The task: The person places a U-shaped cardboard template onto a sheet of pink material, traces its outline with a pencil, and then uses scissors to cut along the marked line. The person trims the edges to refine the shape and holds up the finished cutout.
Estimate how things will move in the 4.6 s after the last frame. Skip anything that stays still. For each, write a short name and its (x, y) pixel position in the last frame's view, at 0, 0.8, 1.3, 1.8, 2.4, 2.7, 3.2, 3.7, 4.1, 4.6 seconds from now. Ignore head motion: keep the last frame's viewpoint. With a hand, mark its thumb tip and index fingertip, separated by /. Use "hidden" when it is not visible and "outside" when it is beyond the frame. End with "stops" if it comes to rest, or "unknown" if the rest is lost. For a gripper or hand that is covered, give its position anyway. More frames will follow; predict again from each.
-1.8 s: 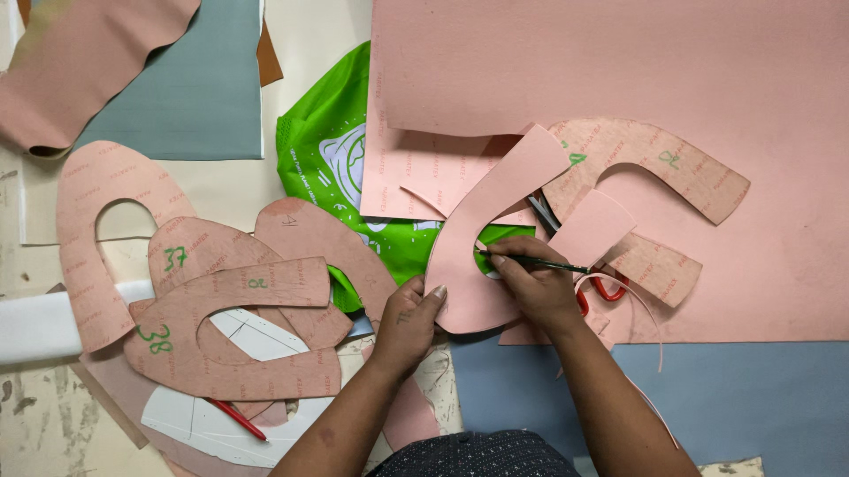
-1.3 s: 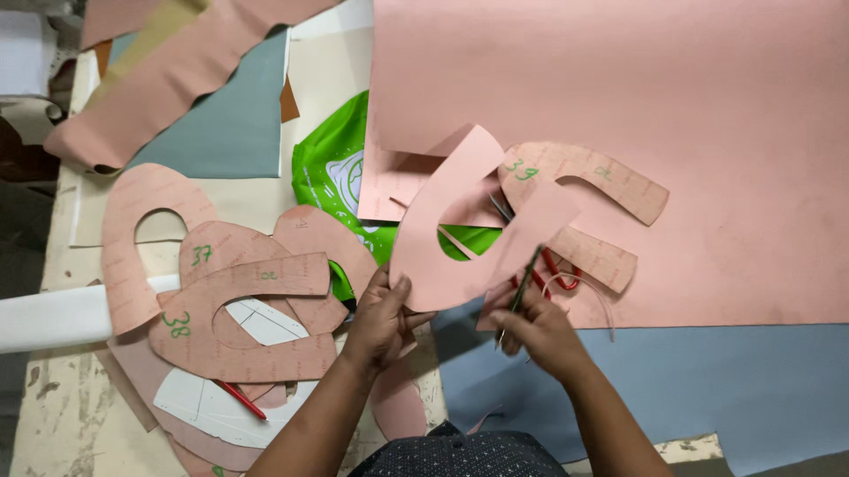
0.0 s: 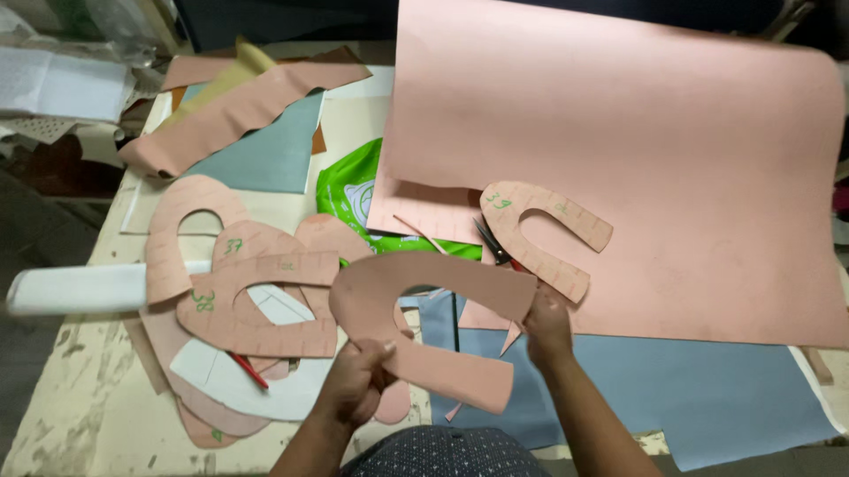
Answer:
pink U-shaped cutout: (378, 302) (449, 259) (441, 252) (378, 245) (411, 267) (411, 266) (407, 255) (398, 250) (394, 246) (391, 247)
red-handled scissors: (499, 252) (499, 252) (511, 264) (547, 329) (467, 353) (454, 343) (441, 327) (441, 327) (443, 331) (436, 326)
left hand: (386, 337)/(395, 324) (432, 345)/(436, 331) (418, 329)/(422, 314) (374, 278)/(379, 272) (398, 305)/(407, 288) (400, 304)/(407, 290) (398, 291)/(403, 282) (394, 288)/(399, 273) stops
right hand: (527, 271)/(510, 267) (635, 284)/(637, 271) (511, 282)/(526, 277) (533, 357)/(536, 330) (452, 377)/(451, 370) (437, 387)/(444, 366) (432, 369)/(435, 348) (440, 366)/(436, 362) (433, 372)/(431, 362) (437, 364)/(433, 356)

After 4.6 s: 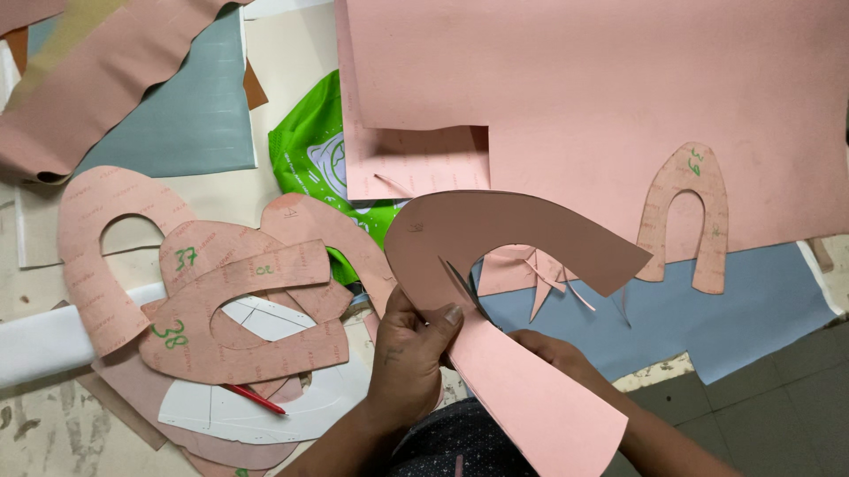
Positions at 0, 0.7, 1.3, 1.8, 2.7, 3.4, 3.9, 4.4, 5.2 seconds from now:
pink U-shaped cutout: (438, 252) (430, 262) (430, 269) (426, 268) (438, 278) (432, 285) (427, 276) (427, 280) (434, 280)
red-handled scissors: (468, 297) (462, 295) (463, 295) (463, 294) (477, 302) (523, 377) (518, 367) (518, 370) (510, 357)
left hand: (455, 312)/(449, 284) (449, 314)/(442, 287) (452, 320)/(441, 294) (451, 318)/(439, 286) (455, 309)/(456, 303) (449, 309)/(458, 299) (425, 297)/(430, 287) (432, 306)/(442, 306) (438, 306)/(445, 292)
right hand: (510, 370)/(496, 355) (500, 391)/(486, 362) (507, 398)/(498, 373) (505, 378)/(493, 356) (529, 381)/(528, 383) (508, 372)/(517, 392) (494, 357)/(516, 387) (501, 366)/(503, 377) (496, 357)/(506, 380)

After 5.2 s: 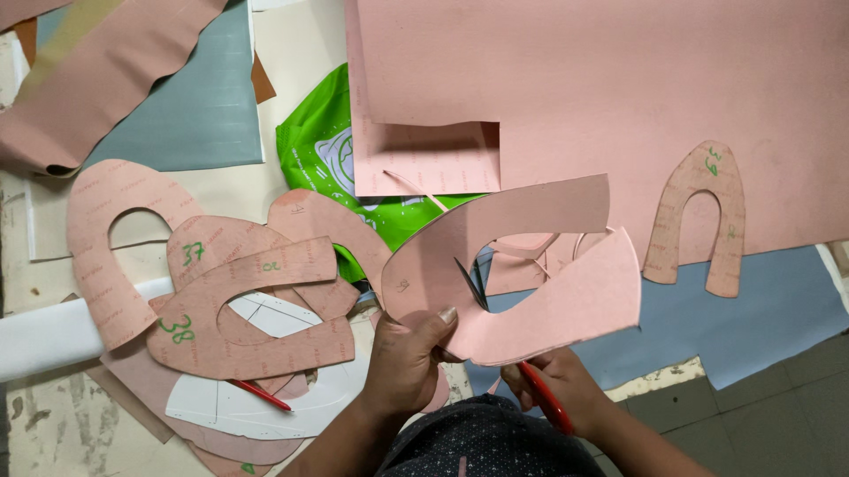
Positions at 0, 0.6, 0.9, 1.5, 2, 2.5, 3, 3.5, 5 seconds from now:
pink U-shaped cutout: (444, 285) (454, 292) (450, 291) (472, 314) (477, 315) (479, 316) (479, 314) (485, 325) (484, 326)
red-handled scissors: (521, 366) (520, 364) (518, 362) (535, 375) (543, 381) (540, 372) (529, 358) (537, 369) (534, 363)
left hand: (448, 312)/(455, 298) (458, 319)/(475, 324) (455, 321)/(465, 312) (451, 315)/(445, 280) (449, 310)/(450, 277) (451, 313)/(458, 286) (451, 318)/(447, 278) (451, 318)/(454, 282) (444, 296)/(445, 282)
right hand: (506, 363)/(515, 386) (506, 361)/(508, 378) (505, 357)/(514, 379) (518, 367)/(515, 374) (522, 380)/(515, 374) (522, 367)/(526, 383) (509, 352)/(512, 371) (516, 364)/(523, 382) (519, 363)/(522, 371)

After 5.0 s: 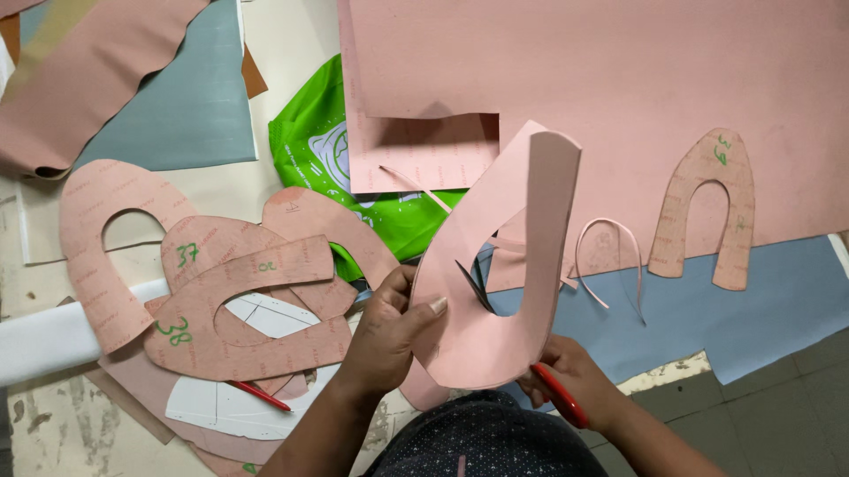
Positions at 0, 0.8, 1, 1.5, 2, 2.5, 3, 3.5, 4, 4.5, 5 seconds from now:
pink U-shaped cutout: (480, 331) (467, 329) (464, 326) (462, 324) (469, 325) (477, 329) (477, 332) (484, 331) (487, 333) (487, 331) (498, 331)
red-handled scissors: (533, 366) (524, 360) (518, 356) (508, 347) (511, 348) (523, 366) (522, 364) (528, 373) (530, 373) (532, 376) (473, 300)
left hand: (438, 300)/(439, 286) (428, 303)/(425, 299) (427, 300)/(425, 298) (430, 304)/(424, 298) (438, 315)/(436, 302) (438, 297)/(431, 289) (441, 308)/(435, 303) (444, 302)/(439, 297) (444, 311)/(438, 302) (440, 298)/(437, 286) (444, 310)/(442, 301)
right hand: (518, 366)/(522, 374) (504, 356)/(492, 346) (502, 348)/(503, 356) (498, 351)/(491, 355) (494, 344)/(486, 352) (501, 351)/(498, 359) (501, 353)/(500, 367) (504, 349)/(486, 354) (507, 359)/(503, 372) (506, 357)/(494, 365) (507, 365)/(494, 351)

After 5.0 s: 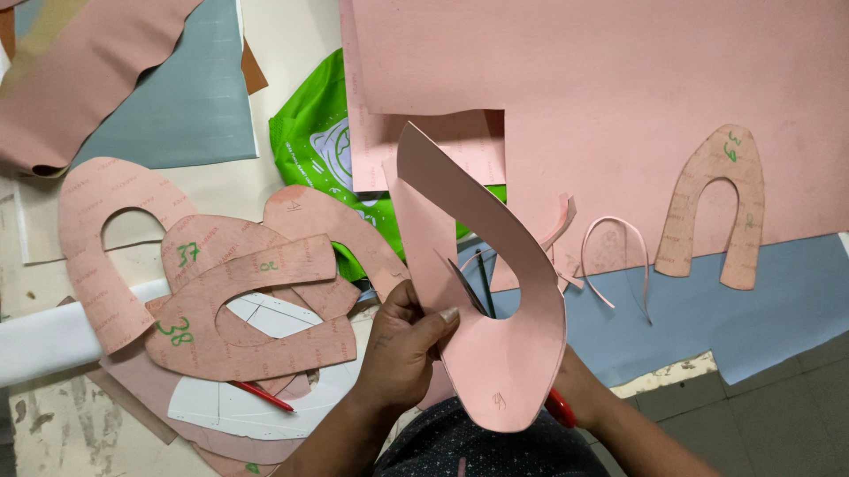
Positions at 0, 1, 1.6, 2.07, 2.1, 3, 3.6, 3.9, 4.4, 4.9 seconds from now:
pink U-shaped cutout: (504, 337) (507, 333) (511, 331) (509, 333) (509, 333) (481, 311) (471, 358) (495, 334) (518, 394) (574, 234)
red-handled scissors: (478, 302) (471, 298) (470, 298) (469, 300) (469, 300) (560, 358) (583, 246) (596, 239) (587, 259) (704, 227)
left hand: (449, 314)/(447, 305) (446, 310)/(449, 287) (449, 312)/(450, 283) (450, 317)/(448, 285) (450, 318)/(448, 285) (417, 294)/(415, 287) (399, 337)/(400, 315) (435, 340)/(441, 319) (520, 367)/(507, 329) (513, 325)/(514, 307)
right hand: (513, 369)/(500, 355) (502, 370)/(488, 359) (504, 369)/(489, 352) (505, 365)/(490, 345) (505, 365)/(490, 344) (530, 316)/(522, 321) (534, 287)/(514, 252) (558, 261)/(540, 260) (602, 296)/(604, 251) (665, 278)/(643, 246)

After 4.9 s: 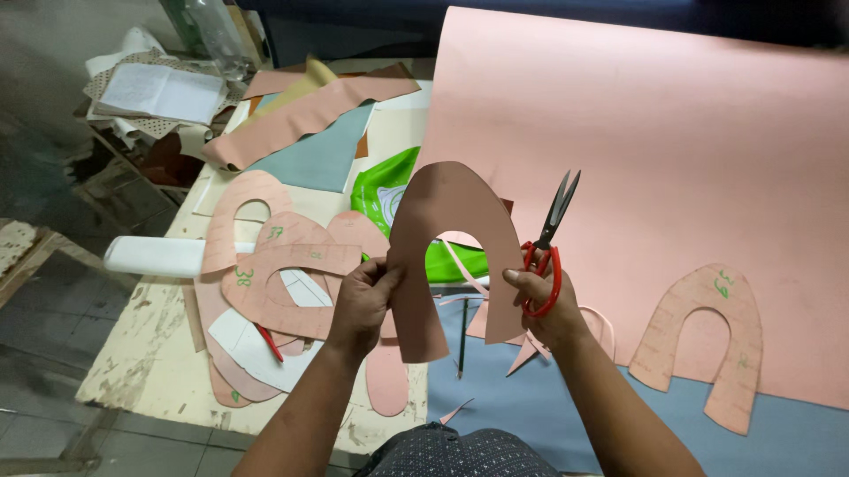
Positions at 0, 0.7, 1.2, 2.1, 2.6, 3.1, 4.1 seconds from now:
pink U-shaped cutout: (454, 223) (475, 251) (480, 290) (462, 310) (436, 249) (453, 279) (483, 257)
red-handled scissors: (544, 246) (563, 263) (556, 278) (542, 286) (533, 296) (551, 275) (579, 276)
left hand: (402, 264)/(412, 261) (412, 276)/(424, 276) (389, 256)/(424, 283) (436, 300)/(438, 286) (409, 268)/(406, 250) (429, 254)/(429, 249) (426, 293)/(435, 277)
right hand: (510, 271)/(511, 256) (530, 289)/(520, 271) (524, 307)/(531, 279) (499, 299)/(539, 290) (500, 307)/(525, 296) (506, 298)/(530, 288) (540, 296)/(563, 285)

